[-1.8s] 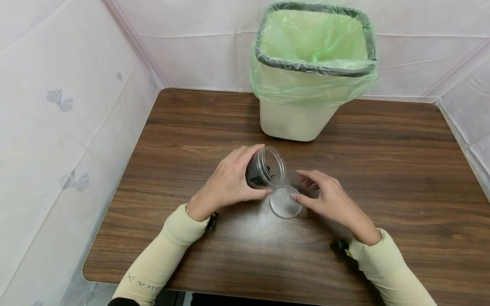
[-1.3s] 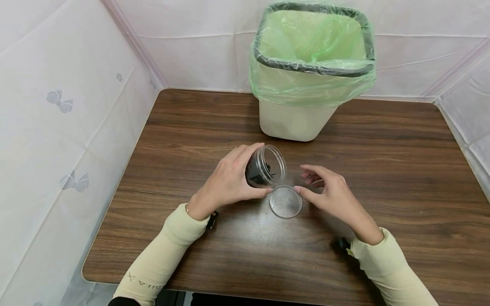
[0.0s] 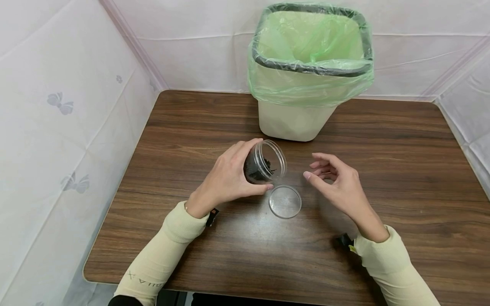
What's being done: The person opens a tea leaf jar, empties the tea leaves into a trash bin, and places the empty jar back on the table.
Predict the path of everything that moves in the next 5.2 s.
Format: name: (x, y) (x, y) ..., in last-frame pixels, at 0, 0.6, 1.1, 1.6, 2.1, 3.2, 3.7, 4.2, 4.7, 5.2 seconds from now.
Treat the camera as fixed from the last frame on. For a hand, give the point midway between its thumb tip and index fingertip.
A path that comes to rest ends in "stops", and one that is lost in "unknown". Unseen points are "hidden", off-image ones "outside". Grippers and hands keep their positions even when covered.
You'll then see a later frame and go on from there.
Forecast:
clear plastic tea jar: (264, 162) (263, 161) (263, 161) (263, 160) (263, 158) (264, 153) (264, 149) (263, 145) (263, 142) (262, 138)
left hand: (262, 164) (261, 163) (261, 163) (261, 161) (261, 159) (260, 153) (260, 149) (260, 146) (259, 142) (259, 138)
right hand: (303, 165) (308, 159) (311, 155) (314, 148) (317, 142) (335, 126) (342, 119) (348, 113) (357, 105) (361, 99)

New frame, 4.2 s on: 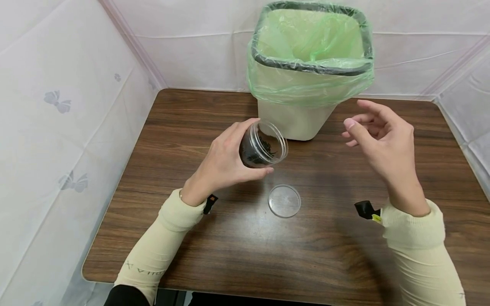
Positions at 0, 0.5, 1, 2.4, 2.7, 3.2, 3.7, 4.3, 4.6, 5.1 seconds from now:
clear plastic tea jar: (263, 144) (262, 141) (261, 137) (257, 123) (256, 118) (256, 111) (254, 105) (251, 100) (251, 99) (253, 96)
left hand: (260, 145) (259, 141) (259, 137) (256, 123) (255, 119) (255, 111) (253, 106) (250, 102) (250, 101) (251, 98)
right hand: (348, 112) (357, 104) (361, 98) (371, 73) (373, 70) (372, 66) (372, 64) (371, 58) (367, 59) (364, 56)

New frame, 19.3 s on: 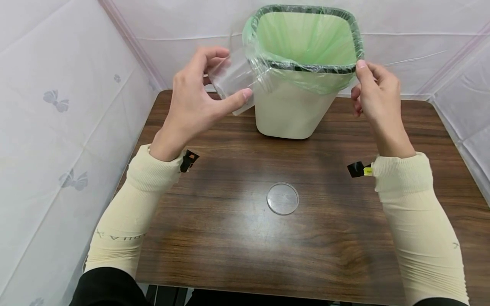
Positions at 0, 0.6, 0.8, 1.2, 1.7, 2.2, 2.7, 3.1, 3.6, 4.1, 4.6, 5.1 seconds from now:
clear plastic tea jar: hidden (238, 86) (238, 90) (239, 96) (239, 101) (238, 106) (238, 111) (238, 115) (239, 119) (240, 123) (240, 126) (241, 131)

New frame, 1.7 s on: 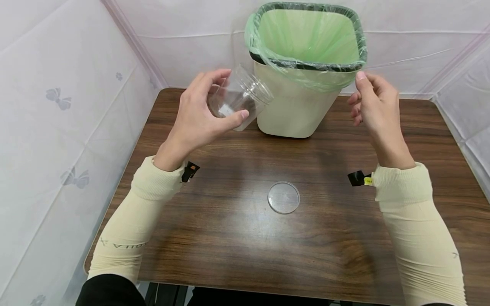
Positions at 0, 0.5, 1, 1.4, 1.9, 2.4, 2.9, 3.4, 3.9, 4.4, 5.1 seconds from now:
clear plastic tea jar: (240, 99) (240, 104) (240, 109) (239, 113) (240, 117) (241, 121) (241, 124) (242, 130) (244, 134) (245, 139) (247, 145)
left hand: (232, 93) (232, 97) (232, 103) (231, 107) (232, 113) (232, 118) (231, 122) (231, 127) (233, 131) (233, 136) (235, 143)
right hand: (352, 73) (350, 77) (350, 80) (347, 83) (346, 87) (345, 90) (341, 94) (338, 97) (336, 100) (334, 102) (332, 106)

